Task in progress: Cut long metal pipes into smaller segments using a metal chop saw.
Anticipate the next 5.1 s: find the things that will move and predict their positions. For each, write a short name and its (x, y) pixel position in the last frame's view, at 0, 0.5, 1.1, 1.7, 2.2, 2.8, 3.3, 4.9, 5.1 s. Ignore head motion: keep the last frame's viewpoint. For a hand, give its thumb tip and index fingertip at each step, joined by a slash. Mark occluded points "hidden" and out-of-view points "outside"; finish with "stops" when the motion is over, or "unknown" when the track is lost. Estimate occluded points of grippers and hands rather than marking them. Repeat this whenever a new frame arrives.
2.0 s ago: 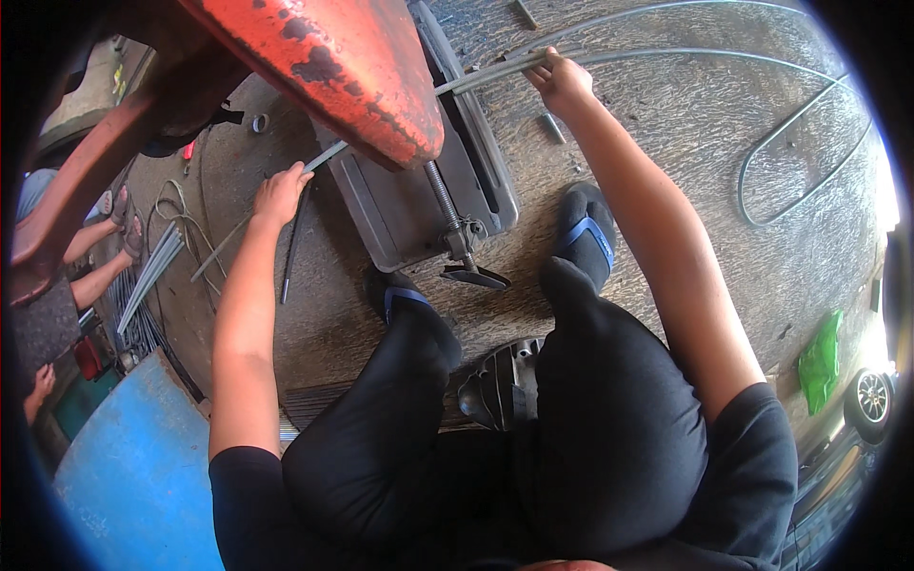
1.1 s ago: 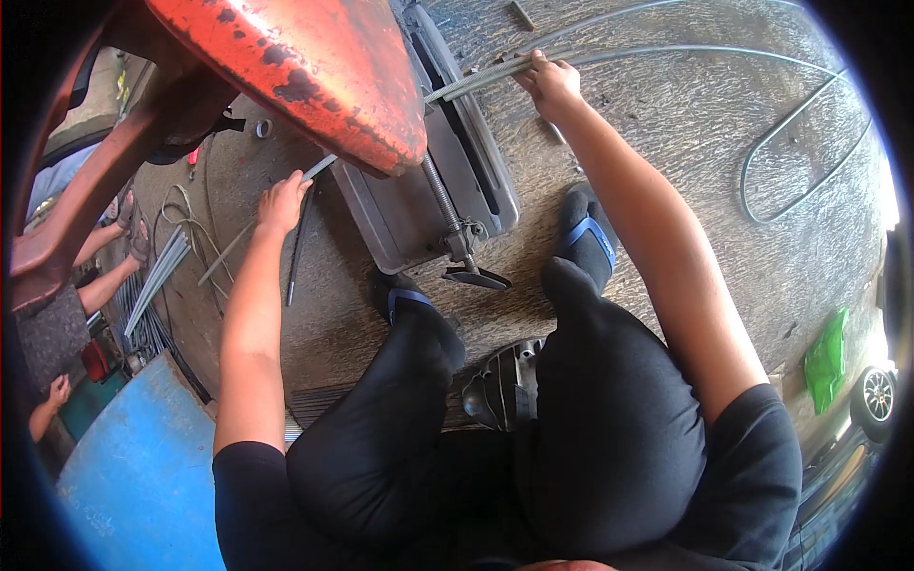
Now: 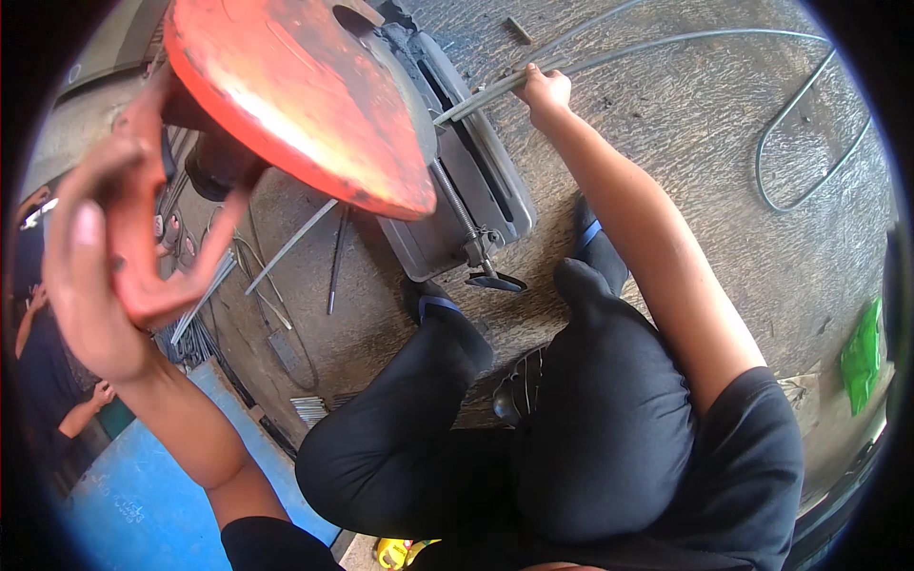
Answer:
red chop saw head with handle: (286, 114) (362, 141) (371, 143) stops
long straight metal pipe: (327, 207) (455, 108) stops
short metal pipe piece: (500, 91) (499, 92) (498, 93) (501, 91) (501, 91) (524, 96) (562, 146) (513, 92) (511, 92)
left hand: (85, 214)/(127, 161) (419, 331)/(434, 314) (440, 329)/(455, 316) (439, 329)/(454, 317) (442, 330)/(455, 317) stops
right hand: (528, 65)/(530, 74) (526, 66)/(526, 78) (525, 66)/(524, 77) (524, 65)/(522, 69) (529, 64)/(524, 68) (547, 72)/(546, 76) (567, 118)/(566, 104) (526, 78)/(523, 78) (521, 78)/(518, 78)

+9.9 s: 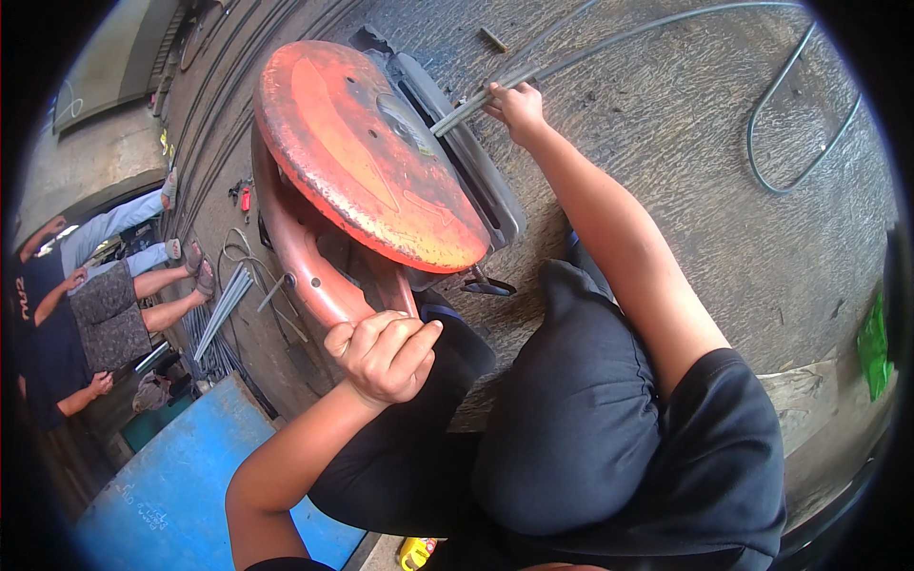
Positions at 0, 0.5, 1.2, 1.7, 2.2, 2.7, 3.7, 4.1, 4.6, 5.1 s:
left hand: (419, 341)/(433, 324) (418, 340)/(433, 324) (419, 352)/(423, 342) (419, 350)/(422, 337) (421, 352)/(423, 338) (421, 335)/(424, 314) stops

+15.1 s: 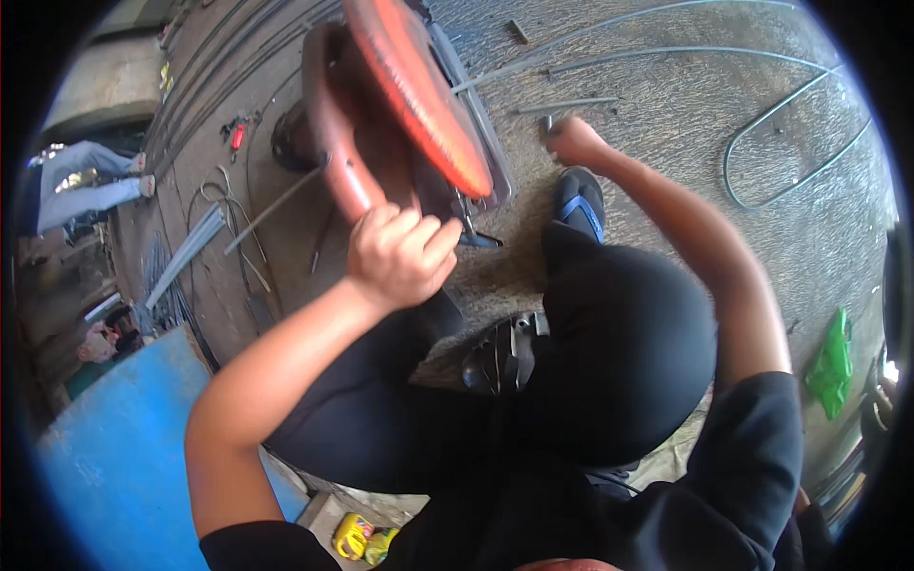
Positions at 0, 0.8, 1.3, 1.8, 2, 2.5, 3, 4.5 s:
red chop saw head with handle: (400, 107) (399, 91) (405, 97) (402, 100) (392, 97) (345, 51) (332, 28) (332, 28)
long straight metal pipe: (311, 176) (311, 176) (311, 176) (311, 176) (311, 176) (345, 163) (417, 102) (393, 165)
left hand: (447, 246)/(449, 228) (454, 230)/(448, 231) (456, 229)/(450, 231) (433, 248)/(426, 245) (405, 237)/(393, 234) (245, 91)/(225, 45) (335, 157)/(311, 139) (333, 218)/(360, 208)
right hand: (556, 143)/(557, 147) (471, 242)/(490, 225) (490, 228)/(498, 218) (523, 204)/(530, 186) (536, 200)/(536, 188) (567, 78)/(558, 74) (505, 66)/(504, 69) (585, 84)/(606, 88)

